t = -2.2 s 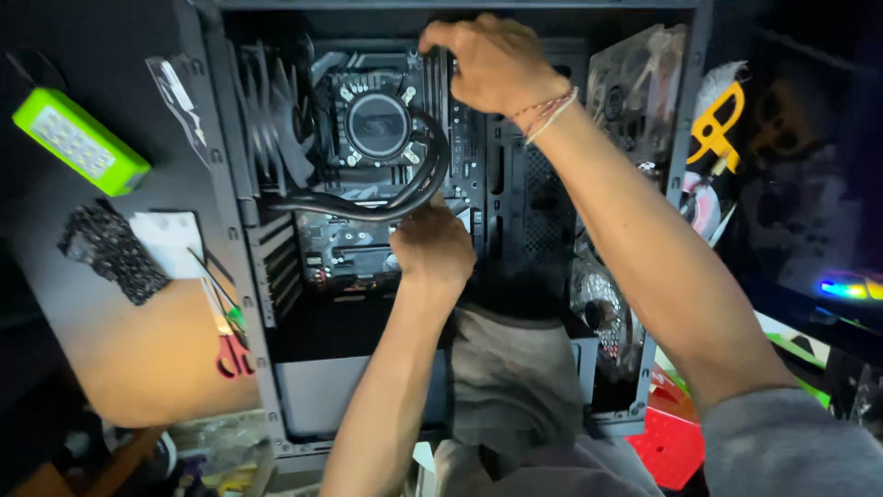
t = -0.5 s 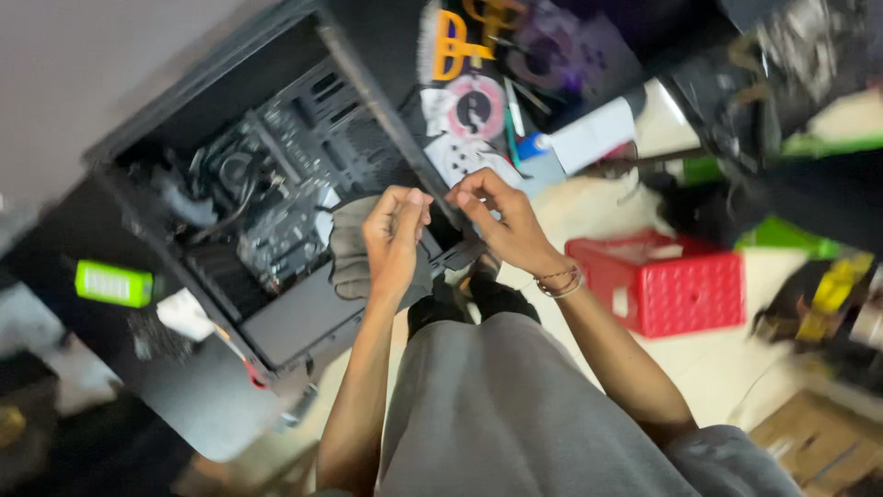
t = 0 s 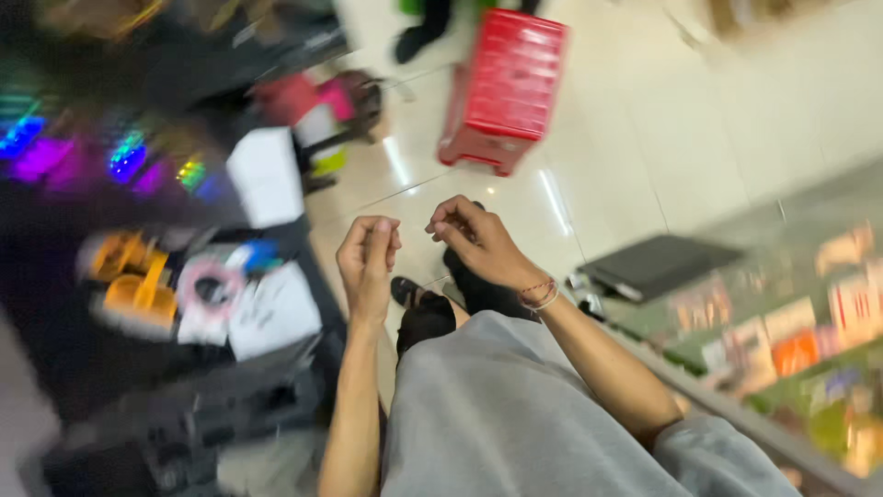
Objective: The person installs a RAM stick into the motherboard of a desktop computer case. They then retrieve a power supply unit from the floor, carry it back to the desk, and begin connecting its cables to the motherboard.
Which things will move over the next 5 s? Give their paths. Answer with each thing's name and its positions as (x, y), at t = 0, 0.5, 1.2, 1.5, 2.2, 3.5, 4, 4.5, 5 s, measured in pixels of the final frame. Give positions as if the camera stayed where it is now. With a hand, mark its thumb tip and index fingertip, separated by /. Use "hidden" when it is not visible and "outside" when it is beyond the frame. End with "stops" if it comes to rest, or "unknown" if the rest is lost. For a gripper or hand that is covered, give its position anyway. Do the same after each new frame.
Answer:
left hand: (385, 230)/(398, 236) (625, 130)/(624, 143) (801, 131)/(791, 144) (837, 25)/(830, 39) outside outside outside unknown
right hand: (438, 232)/(434, 228) (652, 173)/(648, 168) (763, 205)/(758, 202) (842, 103)/(836, 102) outside outside outside outside outside

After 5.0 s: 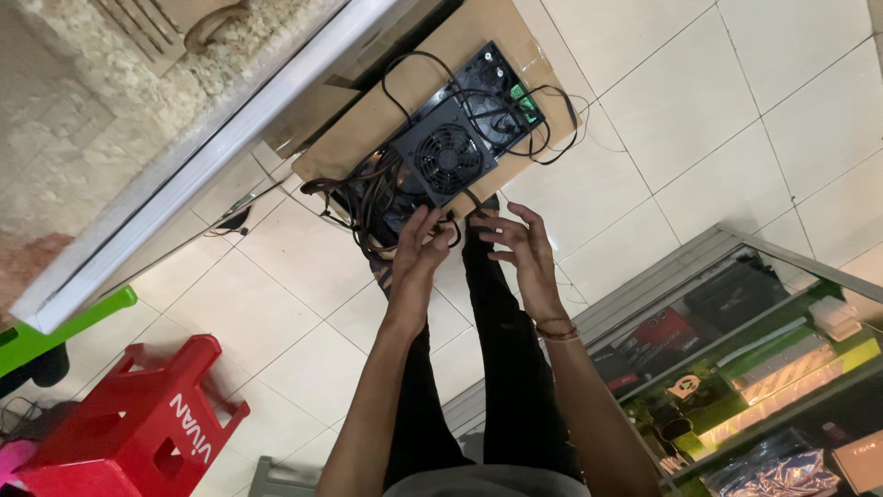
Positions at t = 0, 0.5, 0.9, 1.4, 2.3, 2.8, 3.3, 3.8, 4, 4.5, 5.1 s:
black power supply unit with cables: (444, 155) (447, 162) (444, 170) (463, 256) (442, 338) (402, 425) (340, 482) (344, 486) outside (531, 465) (607, 473)
left hand: (444, 250)/(424, 215) (432, 165)/(409, 172) (439, 170)/(417, 175) (460, 294)/(434, 258) (342, 465)/(377, 406) outside outside outside outside outside (547, 421)/(512, 377)
right hand: (509, 237)/(509, 217) (474, 152)/(491, 136) (464, 179)/(484, 149) (490, 296)/(481, 228) (518, 447)/(492, 363) outside outside outside outside outside outside

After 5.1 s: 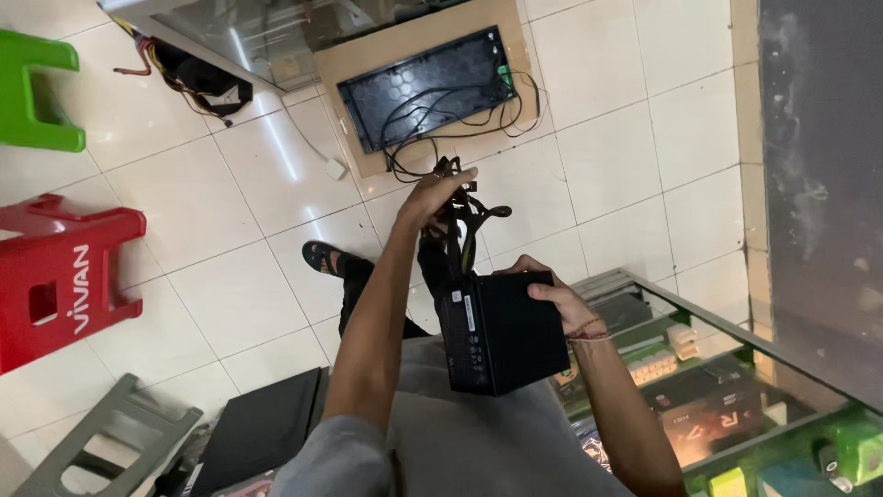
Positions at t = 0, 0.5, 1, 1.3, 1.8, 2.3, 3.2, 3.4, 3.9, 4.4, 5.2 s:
black power supply unit with cables: (502, 331) (534, 335) (567, 329) (546, 327) (568, 394) (581, 404) (511, 325) (449, 304) (179, 395) outside outside
left hand: (485, 185)/(460, 197) (482, 170)/(507, 152) (446, 129)/(459, 139) (442, 149)/(445, 146) (478, 208)/(470, 217) (495, 168)/(490, 175) (424, 230)/(433, 210) (346, 235)/(364, 220) (115, 372)/(146, 343) outside outside
right hand: (521, 297)/(503, 287) (558, 303)/(538, 290) (578, 302)/(553, 289) (567, 302)/(545, 294) (610, 344)/(576, 321) (600, 368)/(573, 315) (512, 273)/(490, 276) (443, 242)/(433, 255) (177, 326)/(217, 293) outside outside

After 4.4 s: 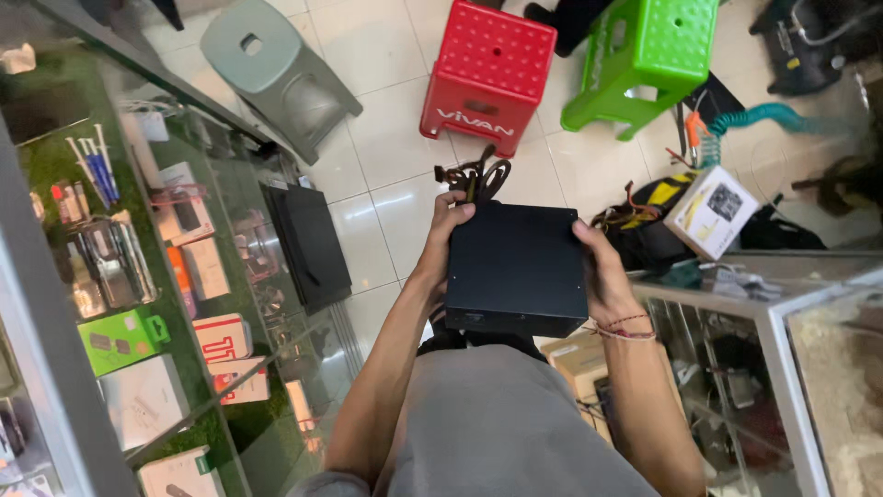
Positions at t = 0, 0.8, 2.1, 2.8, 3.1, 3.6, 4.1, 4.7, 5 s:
black power supply unit with cables: (515, 268) outside outside outside outside outside outside outside outside
left hand: (475, 212)/(467, 202) outside outside outside outside outside outside outside outside
right hand: (577, 233)/(560, 229) outside outside outside outside outside outside outside outside

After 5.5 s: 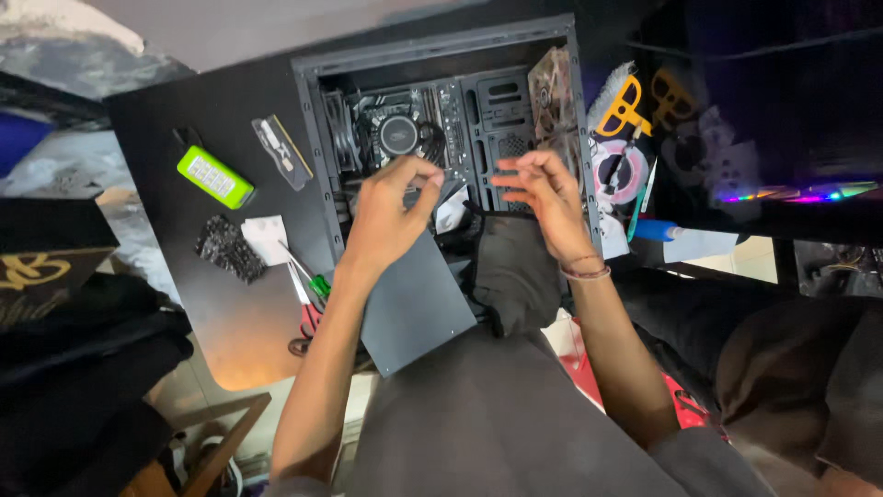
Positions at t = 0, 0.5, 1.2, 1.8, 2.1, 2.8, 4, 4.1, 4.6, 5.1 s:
black RAM stick with white markings: (281, 152) (281, 152) (281, 152) (281, 152) (281, 152) (281, 152) (281, 152) (279, 147) (292, 151) (305, 145)
left hand: (440, 186)/(443, 188) (503, 230)/(503, 215) (517, 220)/(520, 216) (440, 195)/(450, 189) (434, 189)/(446, 190) (375, 196)/(404, 186) (300, 180)/(276, 176) (306, 176)/(269, 170) (297, 181)/(287, 178) (266, 189)/(262, 172)
right hand: (528, 177)/(525, 170) (512, 228)/(514, 214) (534, 201)/(533, 210) (536, 188)/(532, 198) (544, 186)/(538, 188) (490, 207)/(476, 163) (287, 154)/(280, 144) (292, 156)/(286, 151) (260, 158)/(283, 143) (318, 111)/(316, 90)

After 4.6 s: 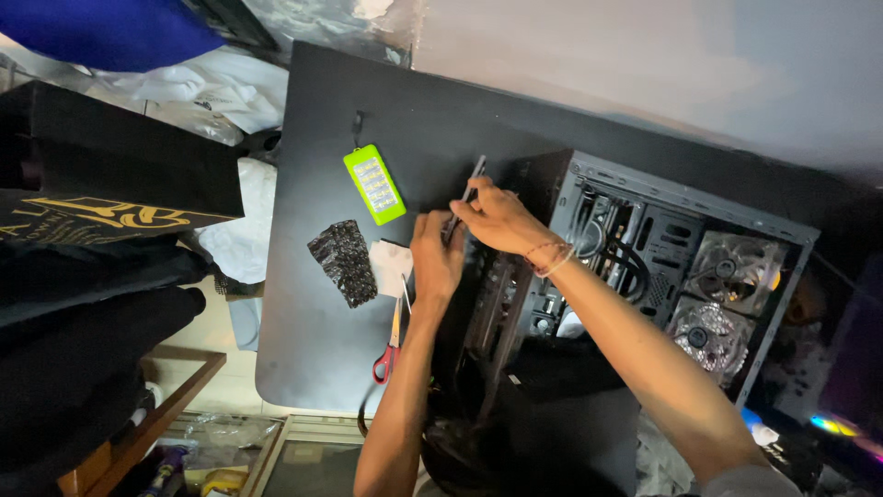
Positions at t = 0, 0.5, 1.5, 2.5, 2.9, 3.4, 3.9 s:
black RAM stick with white markings: (465, 197) (562, 256) (640, 262) (611, 250) (601, 249) (605, 244) (597, 234)
left hand: (463, 235)/(455, 227) (534, 305)/(555, 298) (663, 258)/(677, 248) (660, 266)/(672, 243) (651, 253)/(657, 237) (632, 243)/(623, 212) (573, 226)/(600, 212)
right hand: (458, 210)/(472, 192) (644, 263)/(640, 231) (670, 311)/(668, 306) (603, 311)/(625, 290) (601, 306)/(612, 296) (610, 292)/(619, 286) (599, 299)/(616, 290)

